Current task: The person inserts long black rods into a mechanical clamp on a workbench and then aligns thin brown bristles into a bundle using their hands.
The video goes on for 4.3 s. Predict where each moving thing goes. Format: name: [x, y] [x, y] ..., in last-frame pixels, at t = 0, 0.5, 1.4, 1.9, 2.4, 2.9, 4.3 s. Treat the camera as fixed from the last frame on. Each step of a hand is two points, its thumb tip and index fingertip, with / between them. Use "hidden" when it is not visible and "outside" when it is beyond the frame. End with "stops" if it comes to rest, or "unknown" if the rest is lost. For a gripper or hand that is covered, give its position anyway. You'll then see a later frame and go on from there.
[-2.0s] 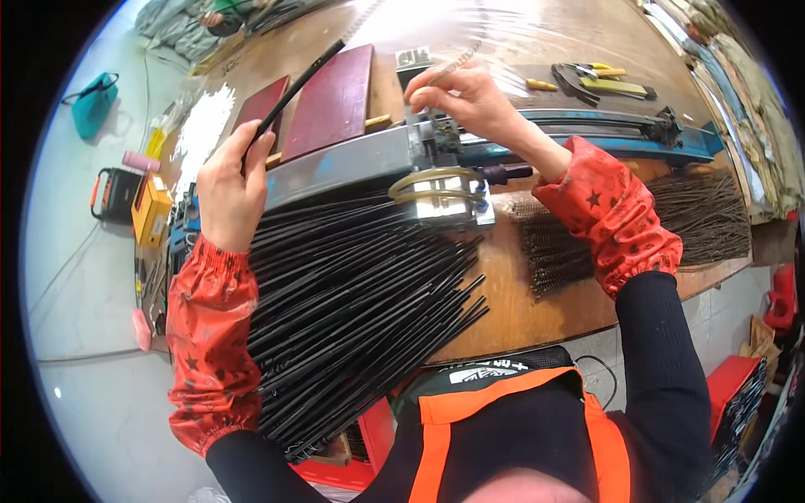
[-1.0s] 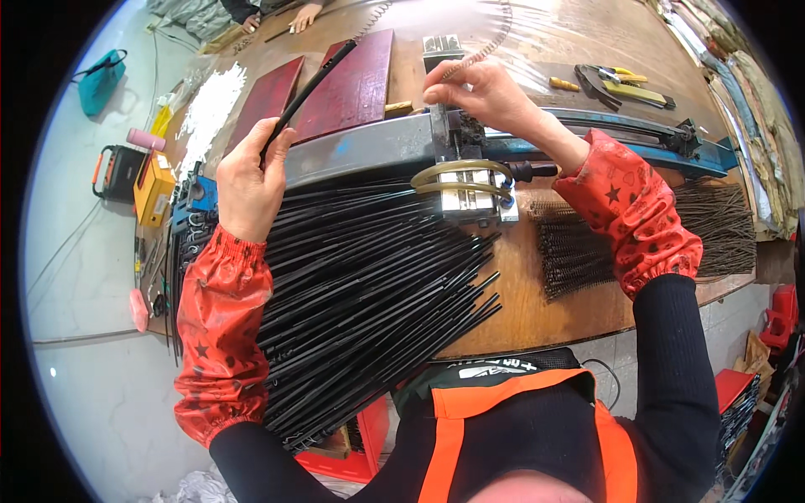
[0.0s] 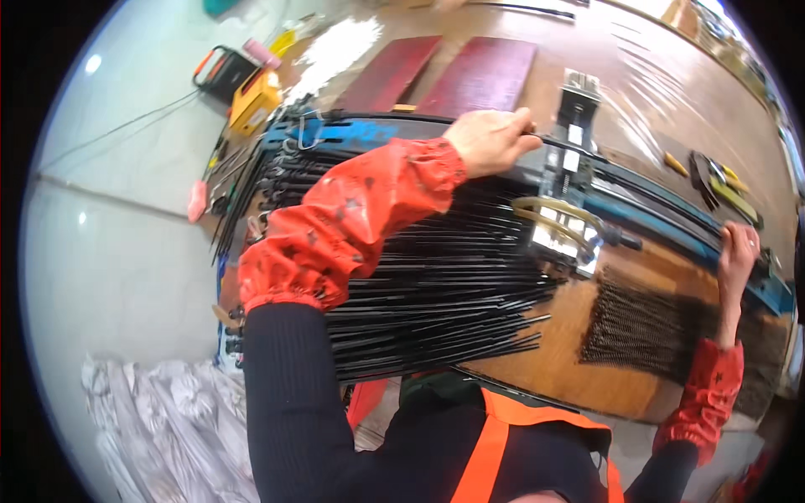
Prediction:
long black rod: [434, 119] [445, 126] [465, 131] hidden hidden hidden [509, 13]
long black rod: hidden hidden hidden hidden hidden [423, 267] [638, 222]
thin coiled wire spring: hidden hidden hidden hidden hidden [665, 325] [743, 335]
left hand: [533, 141]/[524, 130] [541, 147]/[536, 139] [541, 142]/[534, 136] [460, 247]/[449, 235] [461, 248]/[449, 232] [484, 273]/[482, 264] [663, 259]/[693, 256]
right hand: [727, 230]/[729, 226] [726, 237]/[728, 219] [604, 291]/[623, 259] [615, 286]/[628, 282] [617, 283]/[619, 277] [606, 304]/[608, 297] [735, 298]/[749, 291]

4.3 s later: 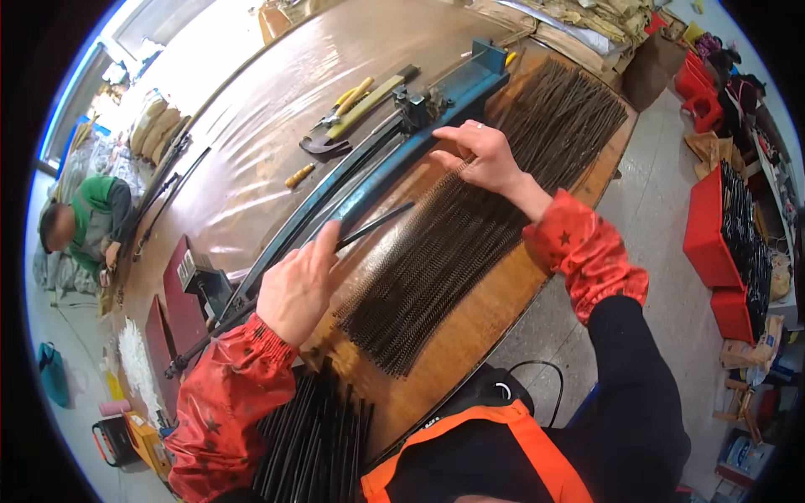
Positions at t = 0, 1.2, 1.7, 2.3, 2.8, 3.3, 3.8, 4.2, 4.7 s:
long black rod: [267, 299] [210, 366] [150, 399] [160, 426] [163, 427] [181, 385] [182, 391] [184, 383] [185, 383]
thin coiled wire spring: [484, 153] [371, 220] [199, 188] [126, 283] hidden hidden hidden hidden hidden
left hand: [324, 267]/[335, 229] [249, 321]/[247, 302] [153, 366]/[145, 358] [165, 397]/[159, 391] [167, 399]/[161, 394] [220, 326]/[212, 315] [221, 322]/[219, 320] [221, 320]/[218, 320] [210, 343]/[208, 351]
right hand: [434, 157]/[435, 132] [331, 246]/[312, 222] [200, 308]/[201, 302] [189, 312]/[190, 307] [208, 320]/[212, 316] [350, 149]/[354, 148] [352, 153]/[357, 148] [329, 262]/[312, 252] [319, 278]/[309, 266]

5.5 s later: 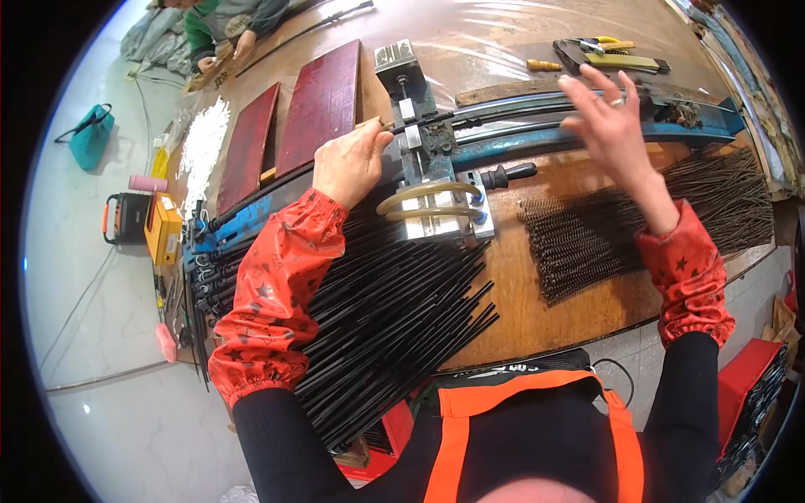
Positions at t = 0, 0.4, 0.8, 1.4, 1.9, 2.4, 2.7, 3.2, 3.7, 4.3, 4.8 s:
long black rod: [308, 167] [306, 169] [308, 166] [338, 22] stops
long black rod: hidden hidden hidden hidden [331, 245] [396, 290] [406, 305] [457, 143] [440, 144] [405, 181] [254, 114]
thin coiled wire spring: hidden hidden hidden hidden [623, 215] [636, 246] [616, 264] [680, 168] [662, 171] [629, 188] [568, 16]
left hand: [390, 134]/[374, 141] [389, 134]/[373, 140] [383, 133]/[375, 130] [336, 198]/[337, 192] [362, 230]/[353, 224] [463, 278]/[464, 263] [474, 284]/[476, 272] [505, 159]/[562, 134] [477, 152]/[498, 131] [457, 178]/[487, 156] [326, 63]/[336, 26]
right hand: [570, 112]/[566, 90] [562, 169]/[559, 152] [519, 179]/[515, 164] [550, 210]/[556, 199] [533, 216]/[547, 209] [522, 265]/[520, 243] [529, 273]/[518, 250] [636, 153]/[651, 119] [612, 177]/[619, 138] [553, 184]/[559, 150] [503, 90]/[495, 92]

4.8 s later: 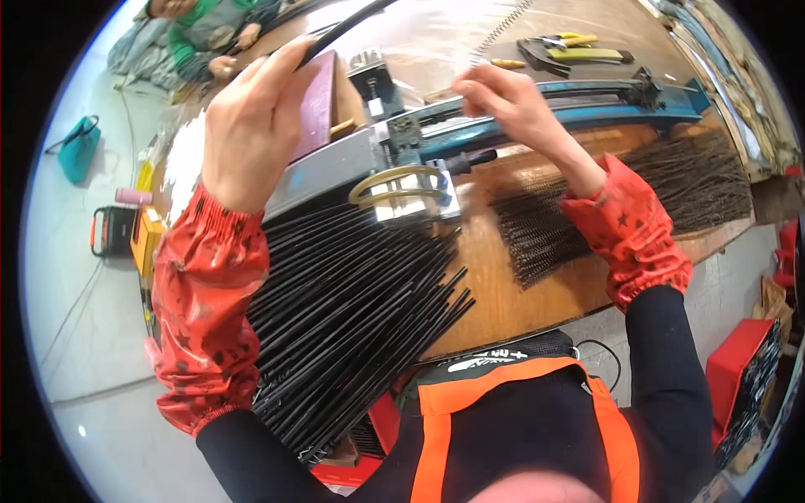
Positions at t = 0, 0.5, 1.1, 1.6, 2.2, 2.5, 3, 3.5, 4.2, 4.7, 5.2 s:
long black rod: [239, 113] [414, 71] [601, 148] [606, 167] [594, 170] [595, 170] hidden hidden [196, 222] [201, 224] [234, 199]
thin coiled wire spring: [518, 13] hidden hidden hidden hidden hidden hidden hidden [331, 16] hidden hidden
left hand: [300, 68]/[308, 37] [647, 114]/[650, 107] [713, 235]/[715, 233] [708, 247]/[712, 246] [696, 250]/[700, 247] [702, 257]/[701, 251] [696, 232]/[696, 216] [301, 75]/[349, 35] [225, 210]/[223, 185] [224, 218]/[222, 193] [364, 138]/[354, 135]
right hand: [461, 85]/[455, 89] [656, 151]/[648, 138] [666, 237]/[662, 228] [665, 240]/[662, 231] [662, 237]/[659, 226] [662, 234]/[659, 224] [669, 224]/[664, 218] [589, 153]/[574, 146] [365, 110]/[361, 106] [429, 85]/[431, 85] [596, 81]/[596, 79]

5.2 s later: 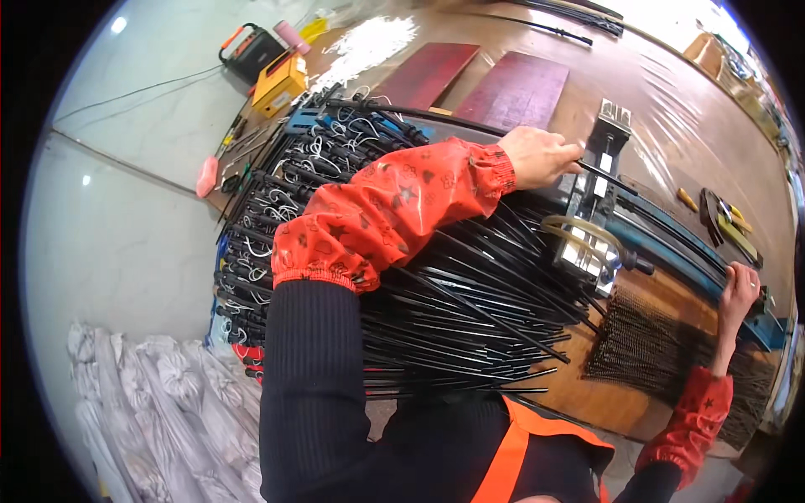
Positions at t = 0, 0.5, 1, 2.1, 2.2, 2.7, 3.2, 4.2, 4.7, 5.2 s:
long black rod: [459, 122] [458, 126] [461, 129] [525, 31] stops
long black rod: hidden hidden hidden [495, 199] [490, 196] [487, 201] [607, 264] [680, 236] [618, 180] [559, 136]
thin coiled wire spring: hidden hidden hidden hidden hidden [689, 347] [714, 360] [741, 348] [711, 299] [695, 238]
left hand: [575, 170]/[566, 159] [571, 170]/[566, 161] [568, 162]/[561, 157] [517, 231]/[522, 229] [523, 232]/[527, 225] [488, 235]/[499, 223] [593, 269]/[617, 262] [652, 233]/[678, 234] [608, 185]/[639, 187] [572, 137]/[600, 132]
right hand: [733, 268]/[734, 266] [730, 263]/[733, 262] [676, 277]/[682, 264] [622, 297]/[634, 295] [625, 300]/[638, 299] [632, 304]/[632, 300] [652, 315]/[657, 302] [719, 297]/[726, 293] [687, 292]/[709, 270] [696, 273]/[703, 259]

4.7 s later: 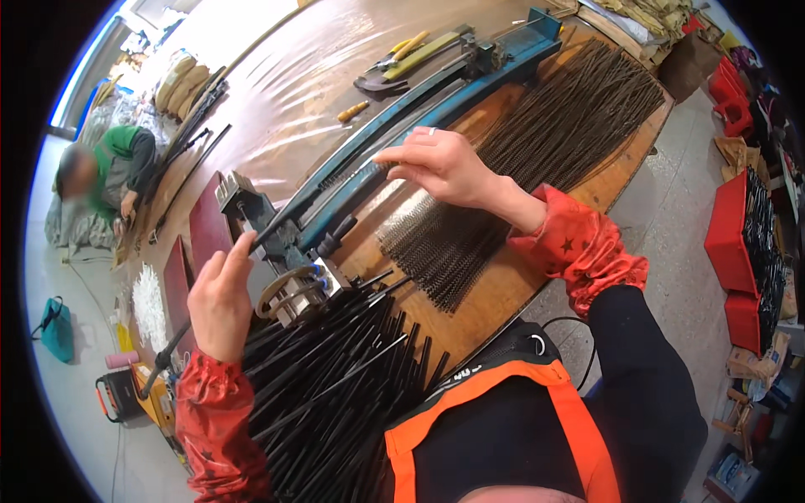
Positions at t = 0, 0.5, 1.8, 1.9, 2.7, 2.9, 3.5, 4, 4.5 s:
long black rod: [220, 279] [191, 309] [194, 348] [192, 329] [197, 330] [207, 315] [203, 307] [161, 311] hidden
long black rod: hidden hidden hidden hidden hidden hidden hidden [258, 334] [275, 332]
thin coiled wire spring: [409, 148] [348, 145] hidden hidden hidden hidden hidden hidden hidden
left hand: [245, 262]/[251, 232] [204, 282]/[201, 259] [227, 303]/[223, 285] [250, 254]/[246, 246] [255, 256]/[246, 257] [255, 253]/[249, 259] [257, 240]/[252, 238] [283, 318]/[281, 311] [313, 347]/[309, 338]
right hand: [388, 181]/[367, 150] [387, 152]/[374, 139] [400, 92]/[398, 92] [415, 85]/[415, 82] [392, 127]/[364, 119] [376, 190]/[357, 186] [382, 218]/[379, 196] [398, 224]/[403, 210] [401, 234]/[406, 229]

